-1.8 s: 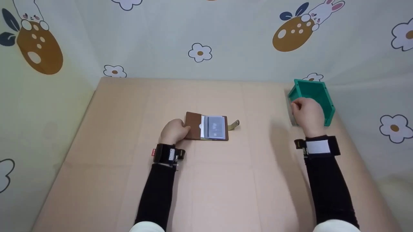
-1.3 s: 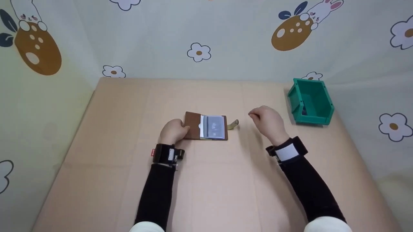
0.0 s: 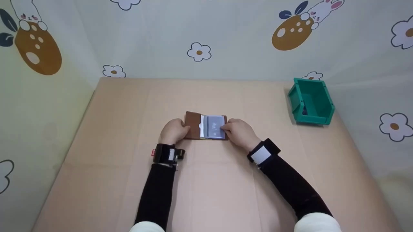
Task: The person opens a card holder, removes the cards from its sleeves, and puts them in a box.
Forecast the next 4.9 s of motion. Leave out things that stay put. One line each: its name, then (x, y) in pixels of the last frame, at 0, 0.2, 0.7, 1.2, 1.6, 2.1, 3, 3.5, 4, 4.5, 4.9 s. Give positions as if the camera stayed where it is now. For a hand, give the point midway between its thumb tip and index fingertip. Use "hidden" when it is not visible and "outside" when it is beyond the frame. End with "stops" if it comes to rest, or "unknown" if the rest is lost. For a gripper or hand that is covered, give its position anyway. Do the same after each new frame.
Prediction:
left hand: (183, 131) (183, 131) (184, 131) (183, 131) (183, 131) (184, 125) (207, 135) (209, 135) stops

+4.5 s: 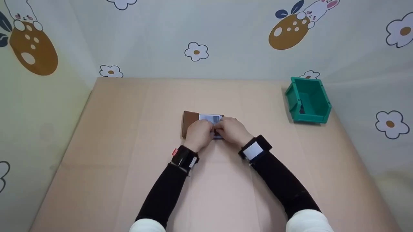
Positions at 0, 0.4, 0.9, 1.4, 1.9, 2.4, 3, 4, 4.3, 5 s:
left hand: (208, 136) (209, 134) (201, 131) (182, 133) (180, 136) (183, 135) (183, 135) (192, 130) (198, 131) (199, 134)

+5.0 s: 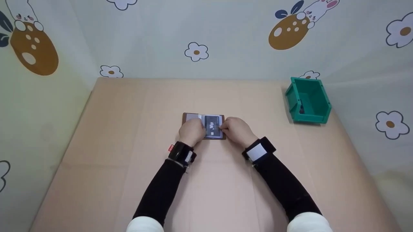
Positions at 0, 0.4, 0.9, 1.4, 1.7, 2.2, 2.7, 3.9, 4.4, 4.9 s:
black VIP card: (212, 126) (212, 126) (212, 126) (211, 126) (210, 126) (205, 125) (203, 125) (200, 121) (202, 120) (204, 119)
left hand: (199, 134) (199, 134) (199, 134) (200, 134) (199, 134) (193, 133) (191, 133) (187, 131) (190, 130) (193, 130)

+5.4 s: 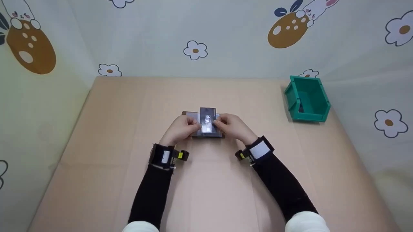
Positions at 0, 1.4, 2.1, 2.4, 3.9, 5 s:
black VIP card: (208, 120) (218, 117) (260, 106) (278, 103) (305, 107) (305, 107)
left hand: (195, 130) (184, 124) (181, 132) stops
right hand: (213, 126) (223, 123) (263, 113) (281, 109) (309, 103) (245, 118)

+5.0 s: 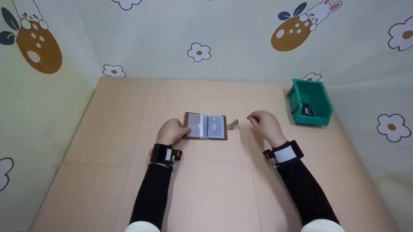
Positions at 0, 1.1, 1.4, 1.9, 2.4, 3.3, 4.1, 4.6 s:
left hand: (183, 133) (183, 132) (183, 132) (183, 132) (183, 132) (183, 132) (202, 135) (200, 134)
right hand: (247, 120) (219, 129) (219, 130) (218, 131) (214, 132) (207, 131) stops

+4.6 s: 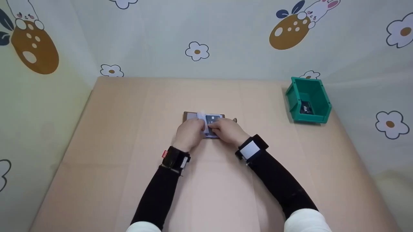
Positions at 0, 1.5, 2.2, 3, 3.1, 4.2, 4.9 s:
left hand: (199, 133) (182, 136) (182, 136) (182, 134) (186, 132) (199, 132) (200, 132)
right hand: (207, 130) (208, 129) (216, 127) stops

